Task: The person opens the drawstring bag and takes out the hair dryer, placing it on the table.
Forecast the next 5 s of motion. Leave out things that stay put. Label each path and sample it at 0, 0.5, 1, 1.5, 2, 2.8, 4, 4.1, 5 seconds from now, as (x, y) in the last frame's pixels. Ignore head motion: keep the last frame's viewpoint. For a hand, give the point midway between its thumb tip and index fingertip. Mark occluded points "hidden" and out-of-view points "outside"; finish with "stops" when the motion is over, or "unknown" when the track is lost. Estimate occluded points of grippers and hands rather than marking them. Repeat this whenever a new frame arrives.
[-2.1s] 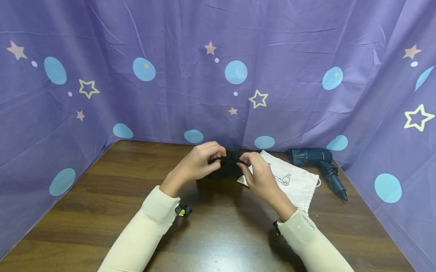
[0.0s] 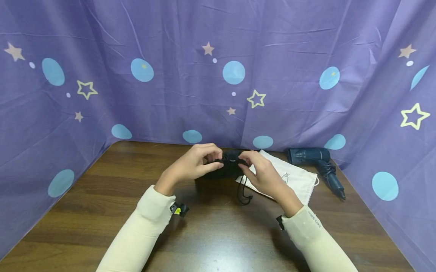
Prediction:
left hand: (216, 163) (215, 164) (212, 162) (219, 162) (218, 162) (217, 161) (211, 159) (210, 159) (206, 156)
right hand: (235, 162) (237, 164) (236, 165) (233, 161) (236, 162) (235, 162) (243, 159) stops

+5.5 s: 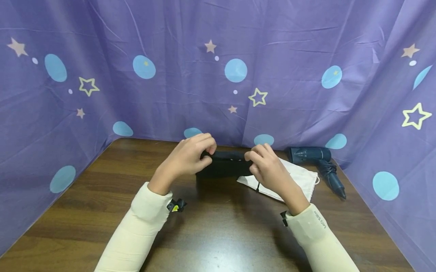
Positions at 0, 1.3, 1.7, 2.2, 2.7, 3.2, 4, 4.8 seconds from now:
black drawstring bag with yellow print: (225, 165) (225, 165) (224, 164) (224, 165) (225, 166) (225, 165) (225, 172) (224, 175)
left hand: (204, 154) (199, 155) (199, 155) (200, 157) (203, 162) (205, 170) (215, 189) (220, 203)
right hand: (246, 160) (250, 161) (250, 161) (249, 161) (248, 163) (245, 170) (247, 189) (251, 199)

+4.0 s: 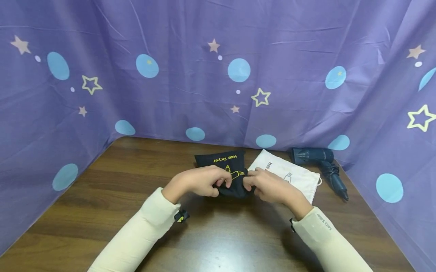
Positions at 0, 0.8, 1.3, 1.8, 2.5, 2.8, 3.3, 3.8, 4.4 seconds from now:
black drawstring bag with yellow print: (227, 172) (226, 175) (227, 175) (227, 176) (227, 176) (227, 176) (225, 177) (221, 178) (216, 181)
left hand: (217, 189) (221, 204) (223, 199) (220, 191) (219, 188) (217, 188) (203, 167) (187, 164) (181, 162)
right hand: (249, 190) (253, 200) (252, 199) (246, 196) (229, 204) (230, 200) (228, 201) (233, 200) (236, 198)

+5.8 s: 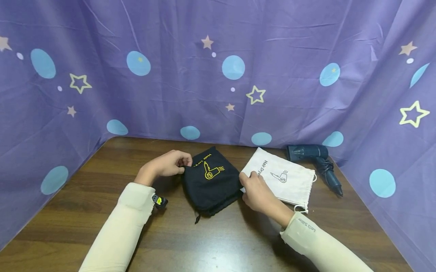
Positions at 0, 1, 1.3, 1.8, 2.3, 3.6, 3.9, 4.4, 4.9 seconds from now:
black drawstring bag with yellow print: (212, 181) (210, 180) (210, 180) (207, 180) (205, 179) (203, 185) (201, 187) (200, 188) (194, 184)
white hair dryer with black cord: hidden (241, 187) (239, 182) (239, 179) (240, 177) (237, 175) (236, 175) (236, 174) (229, 172)
left hand: (180, 168) (182, 174) (179, 177) (172, 175) (166, 173) (198, 158) (195, 160) (194, 161) (184, 160)
right hand: (240, 190) (239, 185) (236, 180) (236, 176) (240, 177) (233, 175) (234, 175) (233, 174) (237, 173)

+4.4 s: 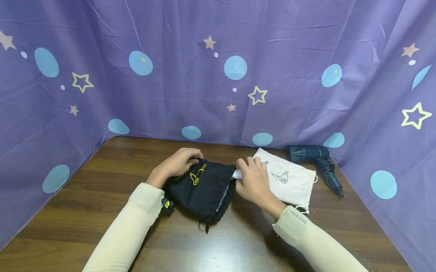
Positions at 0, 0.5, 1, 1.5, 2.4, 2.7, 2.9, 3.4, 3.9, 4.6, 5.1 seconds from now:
black drawstring bag with yellow print: (202, 188) (195, 183) (194, 184) (187, 185) (190, 186) (190, 185) (189, 184) (191, 184) (192, 187) (192, 182) (192, 181)
white hair dryer with black cord: (237, 175) (231, 172) (230, 172) (226, 167) (226, 166) (226, 166) (227, 163) stops
left hand: (196, 161) (185, 160) (184, 163) (174, 164) (183, 164) (180, 163) (177, 161) (182, 160) (203, 171) (196, 203) (194, 207)
right hand: (235, 174) (238, 173) (238, 172) (245, 171) (246, 170) (247, 170) stops

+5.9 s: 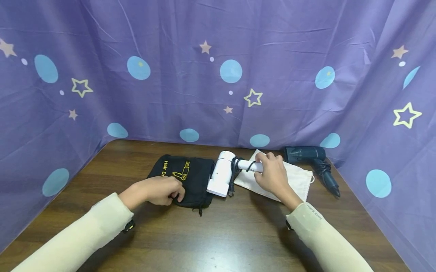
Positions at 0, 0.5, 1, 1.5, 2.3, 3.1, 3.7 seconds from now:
white hair dryer with black cord: (228, 168) (229, 168) (234, 165) (233, 157) (224, 148) (216, 149) (213, 148)
left hand: (171, 201) (192, 204) (175, 209) (170, 209) stops
right hand: (253, 167) (253, 168) (259, 166) (259, 160) (243, 154) (233, 154) (229, 158)

